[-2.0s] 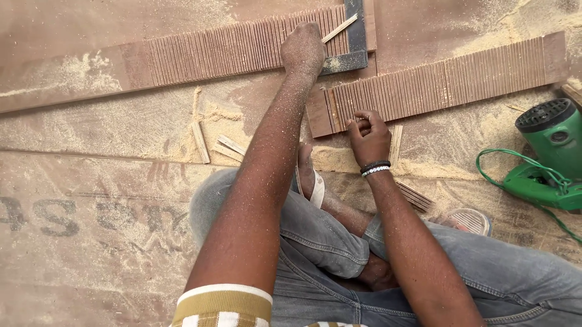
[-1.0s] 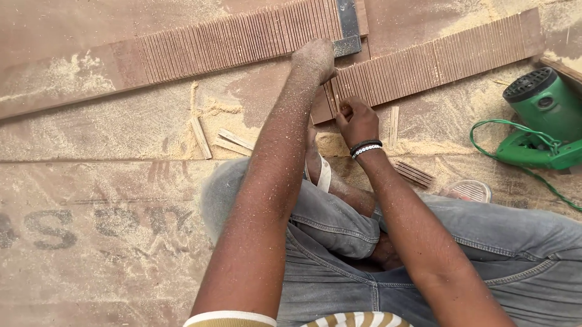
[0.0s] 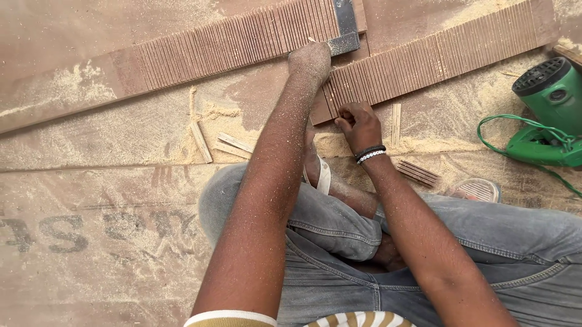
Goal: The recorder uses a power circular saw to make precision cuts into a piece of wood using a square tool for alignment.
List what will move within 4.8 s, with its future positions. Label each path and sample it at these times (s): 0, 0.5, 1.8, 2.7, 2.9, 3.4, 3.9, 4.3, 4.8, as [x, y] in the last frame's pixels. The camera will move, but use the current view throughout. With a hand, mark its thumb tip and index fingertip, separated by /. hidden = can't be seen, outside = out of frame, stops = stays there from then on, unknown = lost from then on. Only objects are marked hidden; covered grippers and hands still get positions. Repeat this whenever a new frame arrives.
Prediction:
dark metal try square: [346, 23] [346, 23] outside [230, 72] [102, 185] [111, 128] [227, 35] [233, 30] [243, 14]
long grooved wooden plank: [186, 55] [186, 55] [186, 55] [153, 56] [175, 50] [233, 48] [307, 17] stops
short grooved wooden plank: [432, 60] [432, 60] [516, 12] [535, 27] stops
green circular saw: [553, 113] [553, 113] [553, 113] [553, 113] [553, 113] [553, 113] [553, 113] [568, 119] outside
left hand: [323, 67]/[319, 61] [333, 77]/[319, 67] [322, 53]/[320, 24] [226, 140]/[220, 118] [168, 172]/[156, 155] [185, 161]/[166, 148] [232, 106]/[224, 80] [233, 103]/[227, 78] [244, 104]/[219, 24]
right hand: [337, 120]/[342, 113] [340, 125]/[348, 113] [401, 63]/[417, 17] [356, 68]/[358, 17] [294, 55]/outside [397, 6]/outside [549, 179]/[528, 159] [577, 167]/[565, 142] outside

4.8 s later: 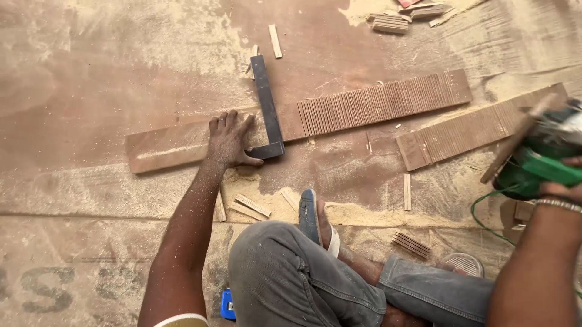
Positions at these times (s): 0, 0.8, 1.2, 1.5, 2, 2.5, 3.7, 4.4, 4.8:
dark metal try square: [269, 113] [253, 114] [248, 124] [243, 125] [237, 122] [234, 125] [232, 124] stops
green circular saw: [541, 153] [328, 156] [315, 161] [307, 160] [303, 155] [302, 155] [305, 158] [295, 156] [297, 153]
left hand: [259, 171]/[251, 117] [272, 173]/[266, 124] [275, 175]/[270, 125] [275, 174]/[270, 124] [274, 174]/[269, 123] stops
right hand: [575, 169]/[578, 168] [374, 149]/[353, 158] [369, 147]/[348, 160] [364, 145]/[345, 160] [360, 144]/[342, 158] [361, 149]/[343, 161] [367, 141]/[350, 157] [354, 144]/[339, 158] [355, 146]/[338, 158]

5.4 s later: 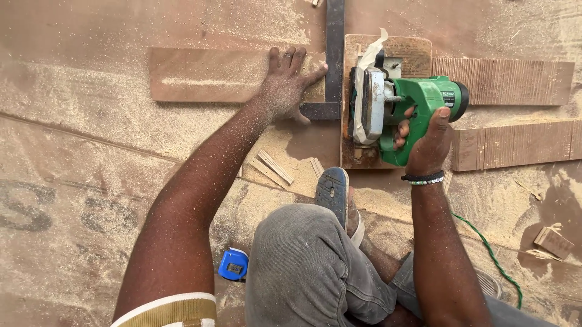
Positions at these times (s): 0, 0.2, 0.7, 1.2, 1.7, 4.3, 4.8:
dark metal try square: [334, 64] [335, 62] [336, 52] [337, 44] stops
short grooved wooden plank: [527, 144] [527, 144] [527, 144] [527, 144] [527, 144] [532, 160] [525, 146]
green circular saw: [400, 104] [400, 93] [402, 46] [560, 126] [556, 252] hidden hidden
left hand: [306, 130]/[326, 66] [303, 131]/[325, 68] [298, 128]/[320, 64] [293, 116]/[292, 60] [211, 129]/[209, 107] [368, 174]/[349, 141] [434, 179]/[448, 134]
right hand: [452, 111]/[411, 115] [449, 95]/[409, 101] [448, 30]/[408, 41] outside outside [542, 171]/[562, 128] [531, 168]/[548, 122]

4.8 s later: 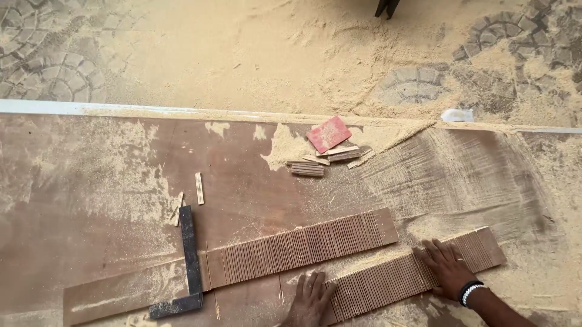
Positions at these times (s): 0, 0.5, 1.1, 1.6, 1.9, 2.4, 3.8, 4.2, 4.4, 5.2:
long grooved wooden plank: [302, 247] [302, 247] [302, 247] [302, 247] [334, 251] [341, 262] [339, 269] [335, 276] [338, 277] [344, 266]
short grooved wooden plank: [411, 274] [408, 280] [355, 273] [336, 273] [336, 277] [344, 283] [344, 285] [337, 290] [338, 291] [351, 291]
left hand: outside/[333, 282] outside/[332, 281] [285, 309]/[294, 263] [265, 299]/[269, 255] [274, 289]/[271, 254] [271, 295]/[269, 262] [263, 290]/[268, 266] [264, 298]/[266, 280] [265, 300]/[264, 284] [271, 283]/[274, 260]
right hand: [430, 295]/[414, 248] [430, 299]/[412, 256] [392, 291]/[376, 249] [369, 287]/[359, 247] [398, 285]/[387, 247] [402, 287]/[399, 257] [405, 284]/[401, 266] [405, 291]/[397, 272] [408, 295]/[403, 278] [412, 307]/[405, 283]

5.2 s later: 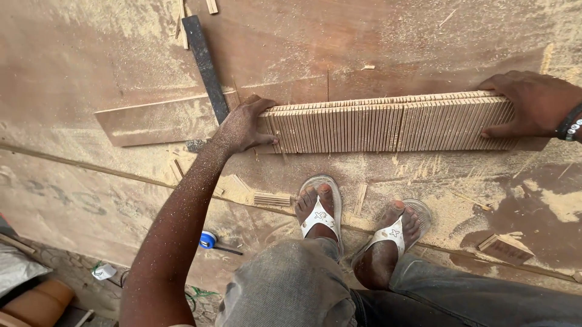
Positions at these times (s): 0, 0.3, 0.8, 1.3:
long grooved wooden plank: [387, 102] [378, 96] [381, 87] [387, 88]
short grooved wooden plank: [393, 127] [385, 123] [386, 113] [388, 114]
left hand: [277, 147]/[275, 106] [280, 142]/[269, 101] [288, 169]/[286, 105] [289, 151]/[291, 99]
right hand: [482, 136]/[485, 93] [486, 133]/[488, 83] [479, 125]/[483, 68] [476, 138]/[483, 76]

